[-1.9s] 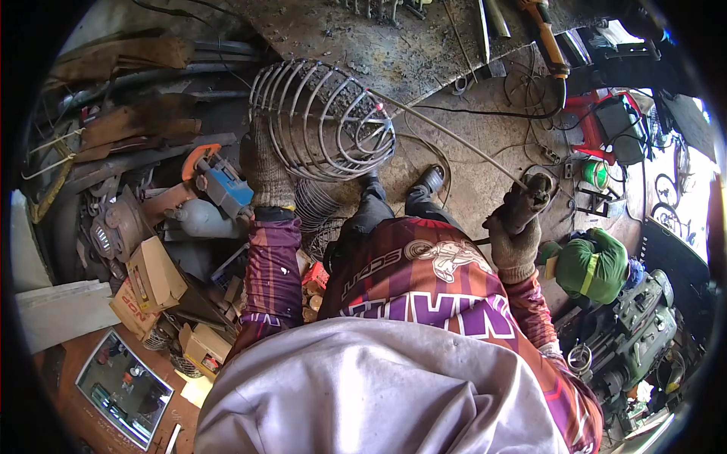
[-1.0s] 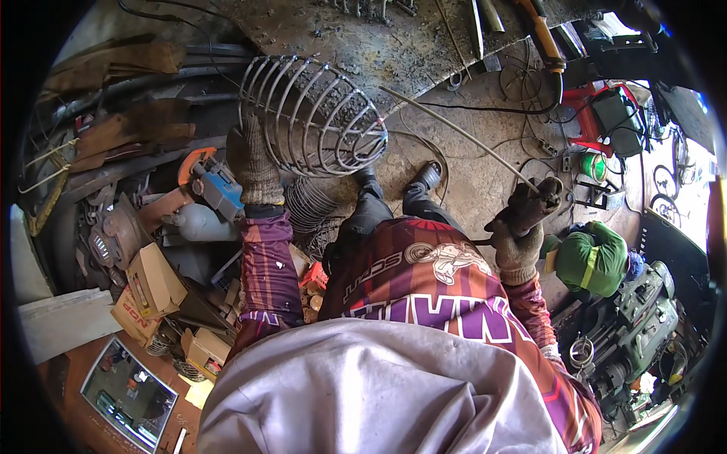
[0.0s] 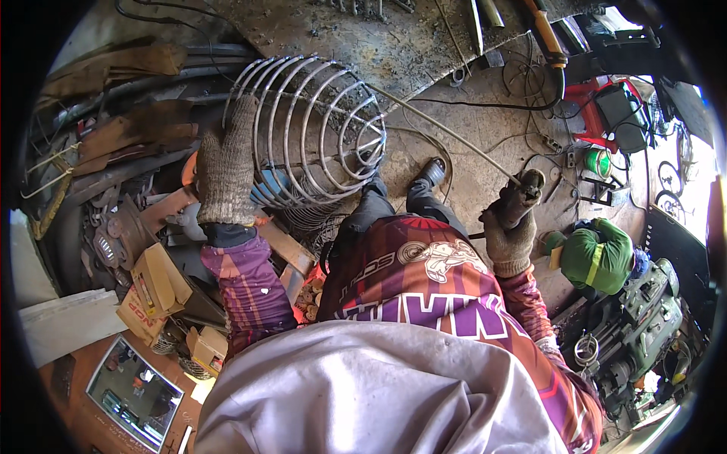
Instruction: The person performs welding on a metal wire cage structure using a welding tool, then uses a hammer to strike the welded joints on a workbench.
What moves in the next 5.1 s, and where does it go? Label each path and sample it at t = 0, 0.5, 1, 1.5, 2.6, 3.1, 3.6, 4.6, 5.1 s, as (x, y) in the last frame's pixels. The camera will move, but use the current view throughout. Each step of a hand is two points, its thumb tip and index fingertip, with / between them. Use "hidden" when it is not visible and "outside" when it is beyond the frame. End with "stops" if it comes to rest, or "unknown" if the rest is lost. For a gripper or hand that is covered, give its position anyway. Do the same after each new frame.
welding electrode holder with rod: (520, 197) (518, 195) (520, 174) (520, 191) (517, 191) (514, 189) (515, 191) (514, 187) (520, 188)
left hand: (246, 104)/(236, 115) (247, 109)/(233, 114) (250, 120)/(233, 129) (240, 119)/(230, 104) (247, 109)/(233, 109) (235, 133)/(221, 120) (237, 116)/(231, 105) (230, 142)/(225, 133) (235, 139)/(239, 102)

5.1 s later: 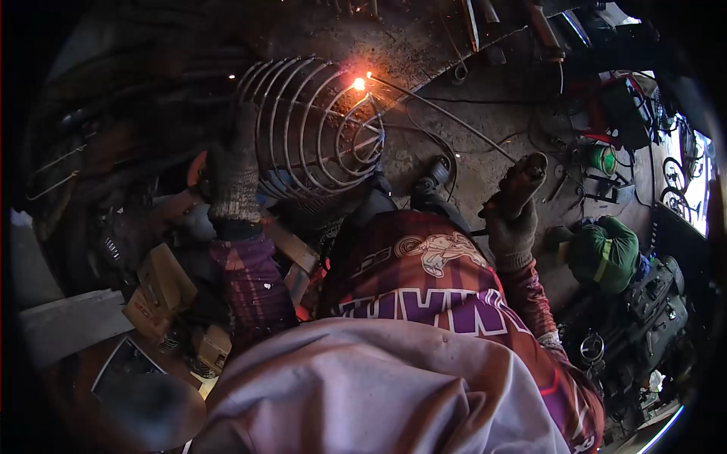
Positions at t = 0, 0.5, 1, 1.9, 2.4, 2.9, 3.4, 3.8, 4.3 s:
metal wire cage: (309, 128) (305, 117) (299, 105) (300, 102) (298, 104) (301, 105) (298, 106) (300, 112) (307, 128)
welding electrode holder with rod: (523, 184) (528, 188) (534, 194) (529, 195) (529, 195) (530, 193) (531, 191) (527, 190) (519, 182)
left hand: (239, 140)/(242, 103) (250, 112)/(238, 101) (252, 108)/(233, 110) (251, 109)/(233, 109) (225, 111)/(220, 102) (221, 111)/(223, 98) (216, 116)/(219, 108) (251, 107)/(236, 110) (251, 96)/(245, 109)
right hand: (488, 204)/(501, 183) (493, 209)/(503, 188) (500, 214)/(510, 191) (496, 215)/(505, 194) (498, 217)/(512, 192) (500, 212)/(506, 190) (496, 209)/(507, 185) (492, 211)/(503, 188) (490, 203)/(502, 179)

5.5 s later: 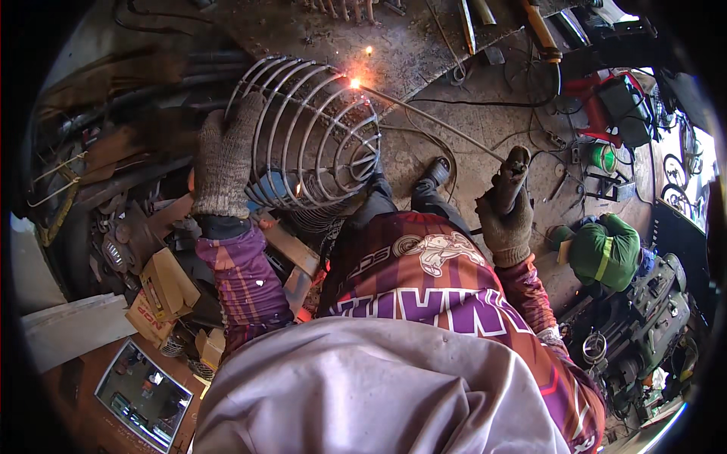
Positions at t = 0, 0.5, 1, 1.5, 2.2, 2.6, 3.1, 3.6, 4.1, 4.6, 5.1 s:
metal wire cage: (306, 132) (305, 133) (306, 133) (308, 131) (308, 132) (308, 132) (308, 131) (307, 131) (310, 120) (312, 116) (317, 117)
left hand: (248, 102)/(241, 115) (244, 110)/(235, 121) (248, 110)/(247, 112) (255, 103)/(247, 116) (246, 126)/(245, 107) (251, 105)/(253, 113) (257, 102)/(251, 115) (257, 103)/(249, 115) (262, 117)/(254, 111) (256, 130)/(249, 114) (277, 131)/(263, 118)

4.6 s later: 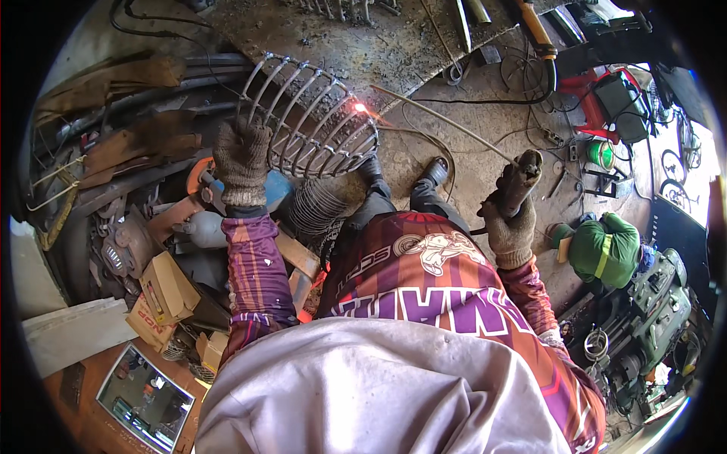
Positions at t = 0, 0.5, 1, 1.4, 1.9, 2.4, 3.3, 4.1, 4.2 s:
metal wire cage: (309, 117) (314, 117) (324, 121) (325, 130) (328, 131) (329, 131) stops
left hand: (253, 131)/(247, 116) (275, 132)/(261, 119) (287, 129)/(269, 124) (283, 122)/(272, 125) (289, 115)/(266, 129) (291, 113)/(272, 125) (287, 111)/(274, 109) (296, 108)/(289, 104) (296, 109)/(288, 106)

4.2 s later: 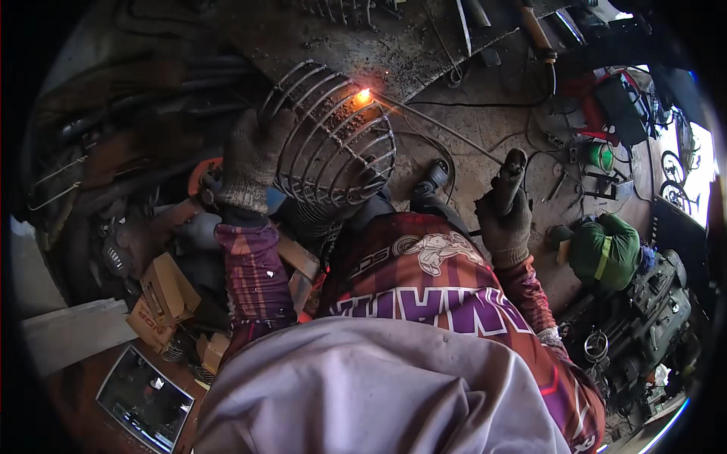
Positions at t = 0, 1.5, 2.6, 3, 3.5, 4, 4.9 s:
metal wire cage: (328, 133) (329, 132) (330, 132) (326, 126) (314, 125) (314, 115) (334, 102)
welding electrode holder with rod: (509, 180) (509, 175) (518, 171) (520, 173) (505, 184) (502, 186) (537, 188)
left hand: (291, 115)/(284, 112) (287, 119)/(282, 118) (284, 128)/(279, 109) (277, 122)/(274, 105) (266, 115)/(262, 99) (272, 85)/(275, 86) (283, 80)/(283, 70)
right hand: (484, 200)/(496, 180) (484, 197)/(495, 178) (485, 196)/(498, 177) (488, 199)/(502, 176) (477, 201)/(495, 183) (480, 211)/(499, 197) (503, 210)/(515, 195)

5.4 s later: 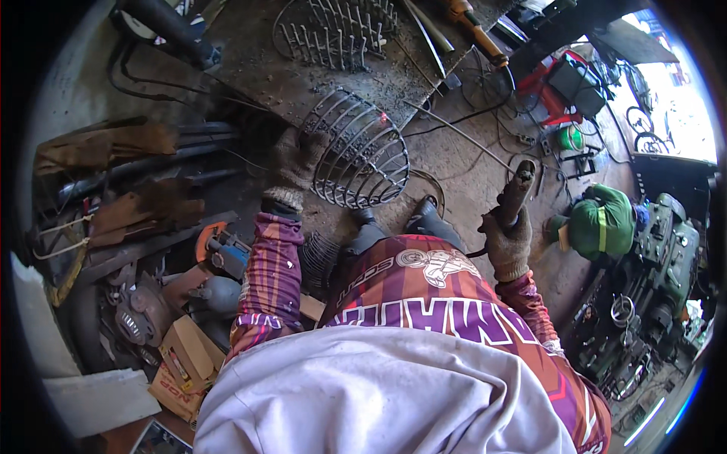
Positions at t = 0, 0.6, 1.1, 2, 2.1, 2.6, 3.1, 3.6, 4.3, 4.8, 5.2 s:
welding electrode holder with rod: (516, 193) (492, 194) (488, 194) (489, 193) (489, 193) (491, 196) (487, 196) (484, 193) (497, 192) (498, 199) (493, 200)
left hand: (325, 133)/(312, 124) (322, 138)/(312, 129) (324, 138)/(313, 128) (318, 144)/(306, 135) (318, 143)/(306, 133) (301, 128)/(311, 124) (321, 139)/(313, 126) (315, 140)/(308, 133) (297, 129)/(310, 126) (322, 153)/(307, 151) (327, 151)/(308, 148)
right hand: (485, 217)/(497, 198) (466, 217)/(478, 207) (467, 217)/(479, 200) (469, 215)/(480, 203) (468, 215)/(480, 202) (465, 218)/(479, 200) (464, 217)/(478, 202) (461, 215)/(476, 204) (469, 218)/(482, 201) (470, 222)/(482, 204) (468, 226)/(480, 207)

